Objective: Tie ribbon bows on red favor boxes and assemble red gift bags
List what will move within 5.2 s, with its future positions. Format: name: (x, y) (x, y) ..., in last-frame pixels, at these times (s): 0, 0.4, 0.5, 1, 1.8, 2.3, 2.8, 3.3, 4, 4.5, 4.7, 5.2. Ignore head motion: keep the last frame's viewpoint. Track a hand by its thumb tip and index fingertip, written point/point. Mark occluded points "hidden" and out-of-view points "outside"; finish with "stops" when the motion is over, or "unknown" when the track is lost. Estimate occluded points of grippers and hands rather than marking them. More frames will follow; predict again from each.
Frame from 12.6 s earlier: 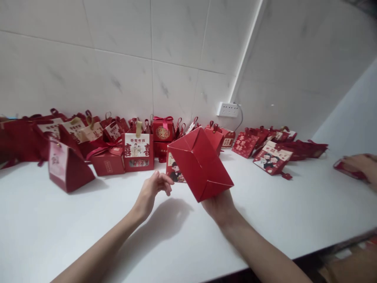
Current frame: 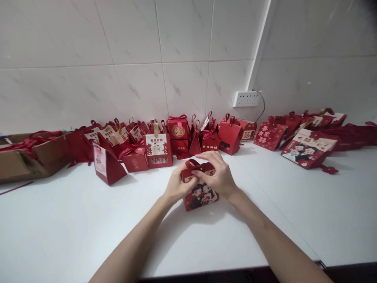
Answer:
red gift bag with cartoon bride and groom: (200, 191) (201, 190) (201, 190) (197, 175) (196, 197) (197, 196) (198, 197) (198, 195) (205, 158) (200, 166) (198, 167) (209, 175)
left hand: (198, 174)/(195, 172) (200, 170)/(197, 174) (200, 170)/(199, 169) (192, 171)/(196, 160) (192, 162)/(193, 165) (193, 162)/(194, 165) (195, 170)/(195, 166) (194, 167)/(193, 164) (192, 163)/(190, 157) (202, 173)/(188, 154) (202, 176)/(185, 151) (211, 198)/(196, 167)
right hand: (195, 168)/(197, 160) (200, 162)/(202, 164) (199, 162)/(202, 163) (191, 172)/(192, 157) (198, 171)/(197, 167) (199, 170)/(200, 163) (199, 169)/(202, 166) (201, 169)/(203, 157) (211, 157)/(212, 161) (206, 157)/(200, 161) (205, 156)/(198, 162) (209, 159)/(204, 162)

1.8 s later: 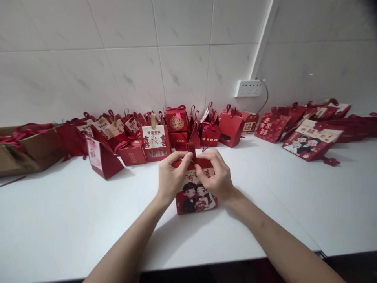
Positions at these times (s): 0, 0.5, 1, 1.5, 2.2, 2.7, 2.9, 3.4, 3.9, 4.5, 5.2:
red gift bag with cartoon bride and groom: (196, 190) (196, 189) (197, 190) (197, 188) (204, 151) (199, 159) (198, 160) (209, 168) (186, 151) (193, 173) (195, 179)
left hand: (191, 154)/(192, 157) (192, 154)/(194, 158) (195, 163)/(195, 159) (193, 160)/(193, 156) (191, 156)/(189, 149) (202, 166)/(187, 146) (203, 169)/(184, 143) (212, 191)/(196, 160) (171, 149)/(184, 150) (187, 157)/(182, 152) (184, 154)/(186, 155)
right hand: (198, 164)/(197, 159) (198, 163)/(200, 156) (198, 161)/(202, 159) (201, 161)/(203, 149) (211, 149)/(212, 154) (206, 150)/(199, 154) (205, 149)/(198, 155) (209, 151)/(204, 154) (206, 145)/(193, 158) (204, 163)/(200, 155) (203, 162)/(200, 157)

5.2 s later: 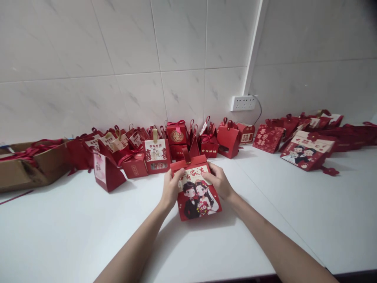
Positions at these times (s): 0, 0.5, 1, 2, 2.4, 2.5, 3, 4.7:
red gift bag with cartoon bride and groom: (196, 191) (250, 191) (208, 202) (201, 202) (201, 203) (201, 205) (200, 206) (204, 168)
left hand: (183, 167)/(186, 168) (204, 186)/(212, 186) (189, 172)/(198, 176) (188, 173)/(191, 176) (188, 173)/(190, 178) (187, 173)/(191, 177) (187, 173)/(189, 177) (188, 171)/(186, 155)
right hand: (202, 174)/(199, 170) (213, 160)/(205, 163) (210, 156)/(203, 165) (211, 169)/(220, 184) (211, 169)/(213, 183) (211, 170)/(212, 183) (210, 171)/(211, 183) (222, 157)/(212, 161)

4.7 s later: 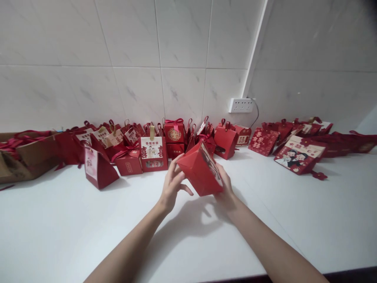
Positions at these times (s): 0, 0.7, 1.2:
red gift bag with cartoon bride and groom: (201, 169) (198, 181) (199, 180)
left hand: (185, 172)/(183, 155) (180, 170)/(188, 174) (181, 171)/(191, 173)
right hand: (219, 159)/(209, 162) (218, 160)/(221, 176) (219, 158)/(224, 175)

